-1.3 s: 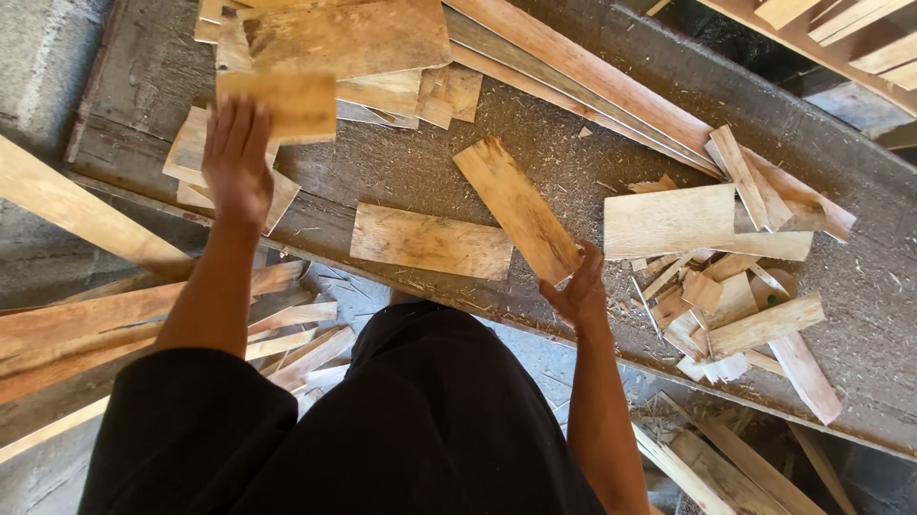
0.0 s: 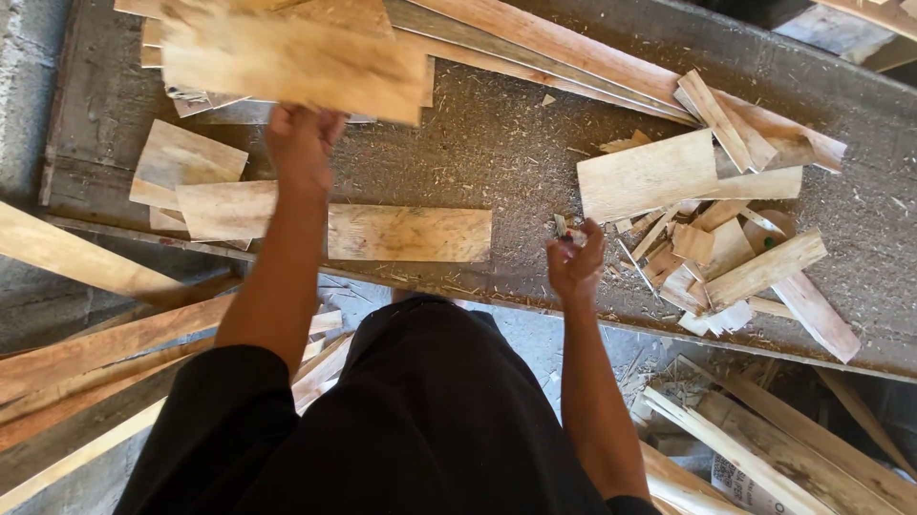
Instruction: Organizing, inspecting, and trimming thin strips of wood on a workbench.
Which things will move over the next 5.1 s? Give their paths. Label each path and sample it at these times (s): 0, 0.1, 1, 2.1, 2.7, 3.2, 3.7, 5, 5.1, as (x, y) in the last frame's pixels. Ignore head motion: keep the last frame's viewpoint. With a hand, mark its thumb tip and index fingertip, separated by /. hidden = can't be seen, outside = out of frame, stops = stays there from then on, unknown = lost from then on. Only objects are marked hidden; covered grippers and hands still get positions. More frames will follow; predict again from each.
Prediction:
long tan veneer sheet: (294, 66) (275, 44) (285, 50) stops
dark-speckled veneer strip: (410, 233) (410, 233) (406, 232) (439, 228) (472, 195) (489, 166) (490, 164) (495, 180) (526, 170)
wide pale veneer sheet: (646, 176) (646, 176) (686, 173) (467, 151) stops
left hand: (318, 108)/(313, 108) (305, 101)/(297, 98) (359, 243)/(313, 218) (374, 235)/(355, 218) (380, 205)/(373, 187) (406, 167)/(398, 150) (407, 162)/(407, 150) (398, 173)/(392, 162) (384, 176)/(380, 166)
right hand: (547, 242)/(589, 218) (566, 235)/(605, 215) (639, 210)/(663, 194) (525, 235)/(538, 224) (546, 211)/(552, 202) (557, 191)/(568, 175) (561, 193)/(569, 182) (573, 193)/(580, 187) (604, 211)/(610, 204)

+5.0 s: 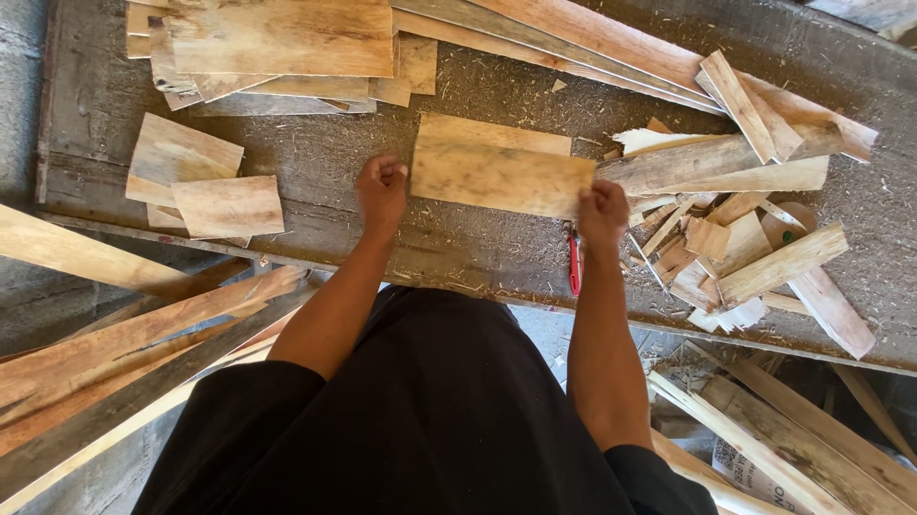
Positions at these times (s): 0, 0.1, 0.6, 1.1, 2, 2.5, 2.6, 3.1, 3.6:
dark-speckled veneer strip: (503, 179) (536, 168) (761, 217) (744, 226) stops
grey-streaked squarish veneer piece: (186, 154) (186, 154) (186, 154) (186, 154) (190, 140) (212, 140) (215, 141) (169, 139) (221, 144)
left hand: (403, 172)/(396, 160) (388, 176)/(383, 165) (235, 215)/(175, 235) (235, 193)/(164, 207) (198, 160)/(126, 141) (233, 151)/(152, 112) (214, 140)/(148, 110) (98, 147)/(85, 135) (171, 169)/(154, 167)
right hand: (584, 191)/(592, 185) (616, 210)/(624, 202) (712, 274)/(701, 264) (600, 244)/(627, 230) (555, 272)/(587, 248) (559, 273)/(587, 249) (560, 274)/(589, 250) (560, 271)/(589, 251) (565, 269)/(598, 248)

